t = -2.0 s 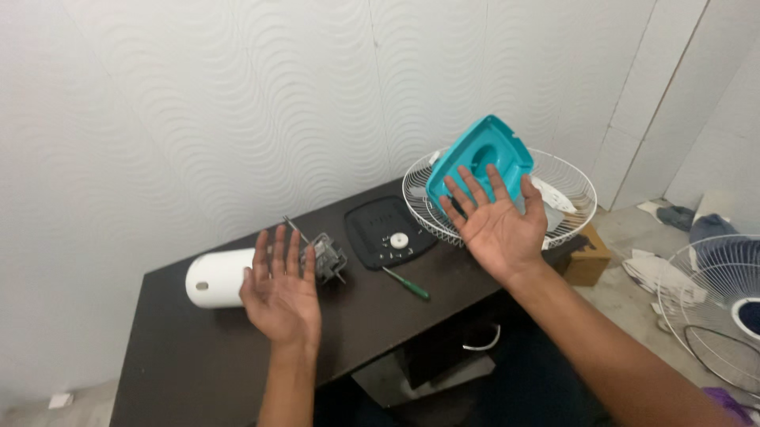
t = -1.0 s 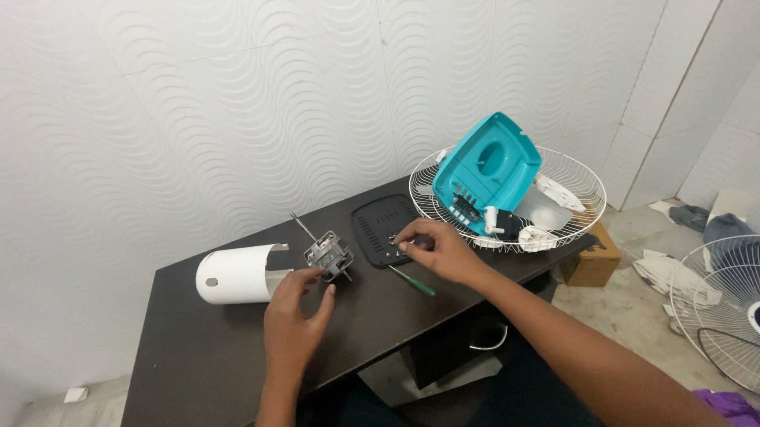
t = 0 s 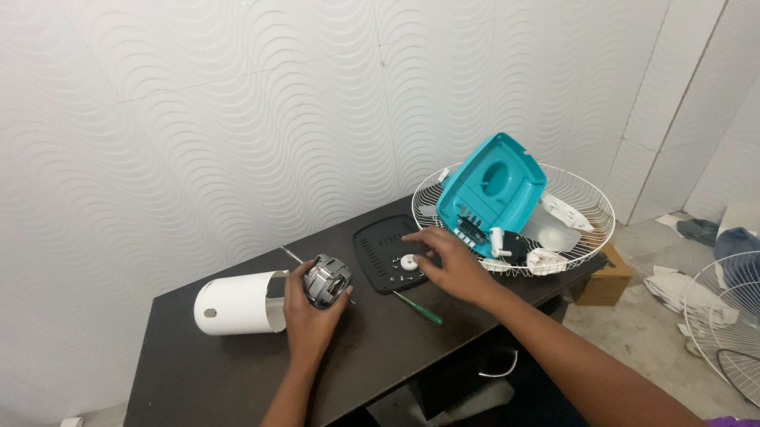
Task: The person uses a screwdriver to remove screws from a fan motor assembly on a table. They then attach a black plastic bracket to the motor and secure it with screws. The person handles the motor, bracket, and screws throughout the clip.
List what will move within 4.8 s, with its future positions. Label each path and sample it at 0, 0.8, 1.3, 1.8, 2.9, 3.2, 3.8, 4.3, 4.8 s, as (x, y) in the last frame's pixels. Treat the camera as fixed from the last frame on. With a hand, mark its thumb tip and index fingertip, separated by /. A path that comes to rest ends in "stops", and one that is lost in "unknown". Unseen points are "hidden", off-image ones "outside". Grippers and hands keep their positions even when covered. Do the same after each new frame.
black plastic bracket with white pin: (514, 247) (514, 247) (514, 247) (514, 247) (517, 252) (516, 246) (466, 239) (379, 277) (370, 292)
left hand: (349, 290)/(313, 264) (346, 290)/(305, 268) (347, 291)/(305, 266) (357, 297)/(319, 264) (357, 308)/(322, 264) (358, 307)/(325, 263) (342, 296)/(320, 273) (311, 296)/(302, 287) (333, 295)/(296, 282)
right hand: (416, 262)/(406, 240) (514, 226)/(507, 219) (496, 267)/(485, 264) (450, 263)/(444, 258) (521, 271)/(503, 246) (518, 259)/(510, 241) (480, 243)/(478, 215) (396, 284)/(388, 268) (389, 286)/(370, 290)

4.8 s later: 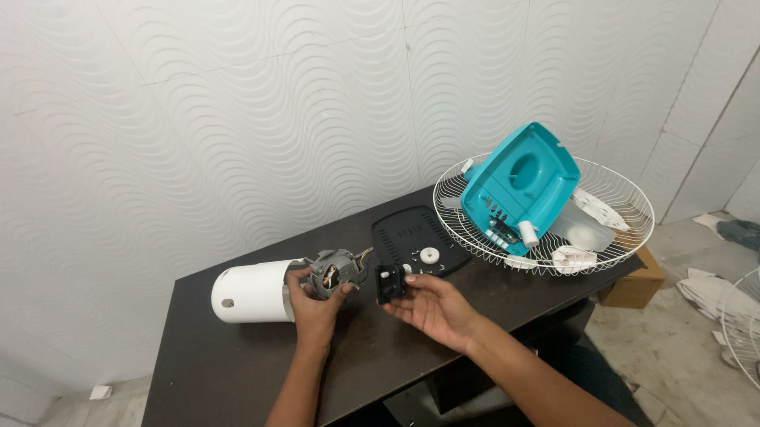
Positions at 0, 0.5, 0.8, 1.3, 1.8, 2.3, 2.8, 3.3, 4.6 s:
grey metal fan motor: (334, 273) (338, 272) (336, 272) (337, 272) (338, 271) (339, 271) (340, 271) (340, 272) (353, 275)
black plastic bracket with white pin: (389, 282) (388, 291) (380, 286) (396, 275) (409, 281) (392, 280) (376, 288) (376, 287) (371, 297)
left hand: (351, 283)/(314, 268) (354, 281)/(317, 268) (351, 281)/(316, 267) (353, 280)/(317, 267) (355, 281)/(318, 268) (353, 278)/(319, 268) (354, 278)/(320, 265) (355, 278)/(318, 264) (356, 279)/(337, 266)
right hand: (409, 276)/(389, 279) (401, 290)/(383, 279) (387, 313)/(383, 256) (415, 263)/(400, 255) (419, 255)/(401, 268) (396, 277)/(383, 264) (371, 313)/(376, 274) (371, 310)/(375, 269) (368, 323)/(372, 283)

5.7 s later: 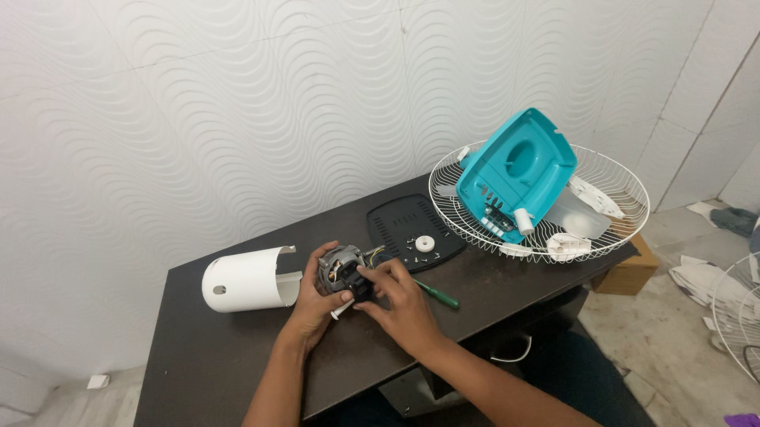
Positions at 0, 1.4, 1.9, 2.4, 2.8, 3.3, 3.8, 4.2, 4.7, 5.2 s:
black plastic bracket with white pin: (360, 283) (345, 280) (352, 285) (354, 286) (350, 283) (357, 276) (352, 280) (353, 279) (348, 273) (347, 272)
left hand: (354, 297)/(336, 244) (344, 286)/(322, 243) (351, 291)/(328, 247) (350, 292)/(329, 245) (332, 275)/(327, 245) (345, 307)/(332, 236) (356, 298)/(331, 239) (357, 295)/(334, 241) (355, 289)/(333, 242) (354, 287)/(331, 241)
right hand: (356, 309)/(358, 268) (345, 307)/(343, 263) (349, 312)/(349, 270) (350, 311)/(355, 269) (347, 310)/(360, 267) (351, 303)/(367, 260) (350, 305)/(357, 264) (348, 306)/(358, 267) (379, 282)/(388, 235) (424, 255)/(422, 249)

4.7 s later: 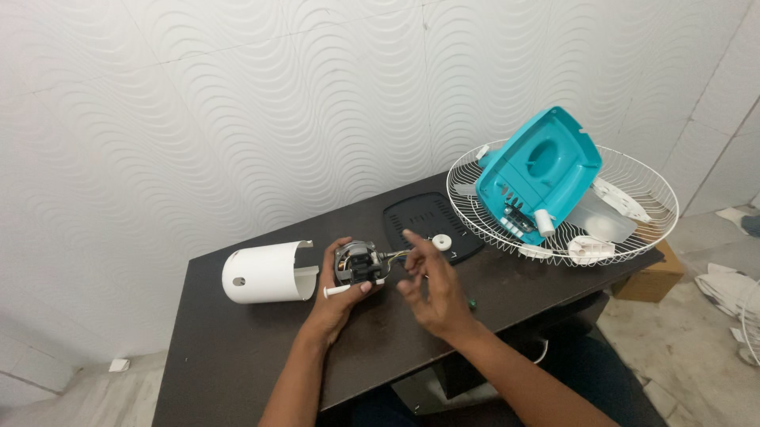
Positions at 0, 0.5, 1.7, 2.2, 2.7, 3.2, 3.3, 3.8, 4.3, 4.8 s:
green-handled screwdriver: (468, 302) (468, 302) (468, 302) hidden hidden hidden hidden hidden (441, 278) (415, 271)
left hand: (371, 286)/(351, 239) (371, 285)/(348, 237) (367, 284)/(345, 239) (381, 293)/(345, 237) (383, 293)/(341, 234) stops
right hand: (396, 280)/(407, 233) (440, 255)/(439, 249) (390, 256)/(386, 249) (383, 266)/(378, 260) (381, 268)/(379, 260) (382, 264)/(380, 260) (381, 264)/(380, 260) (397, 240)/(396, 247) (438, 280)/(446, 275) (418, 268)/(412, 264)

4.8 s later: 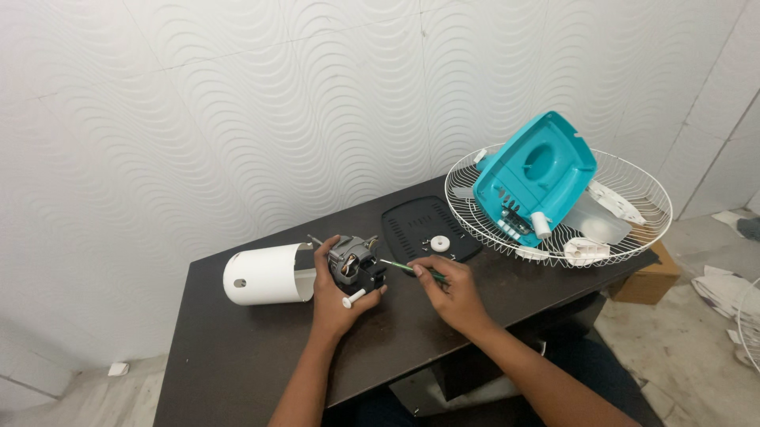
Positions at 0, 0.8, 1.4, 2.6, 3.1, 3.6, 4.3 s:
right hand: (417, 270)/(412, 266) (413, 272)/(408, 269) (406, 281)/(404, 275) stops

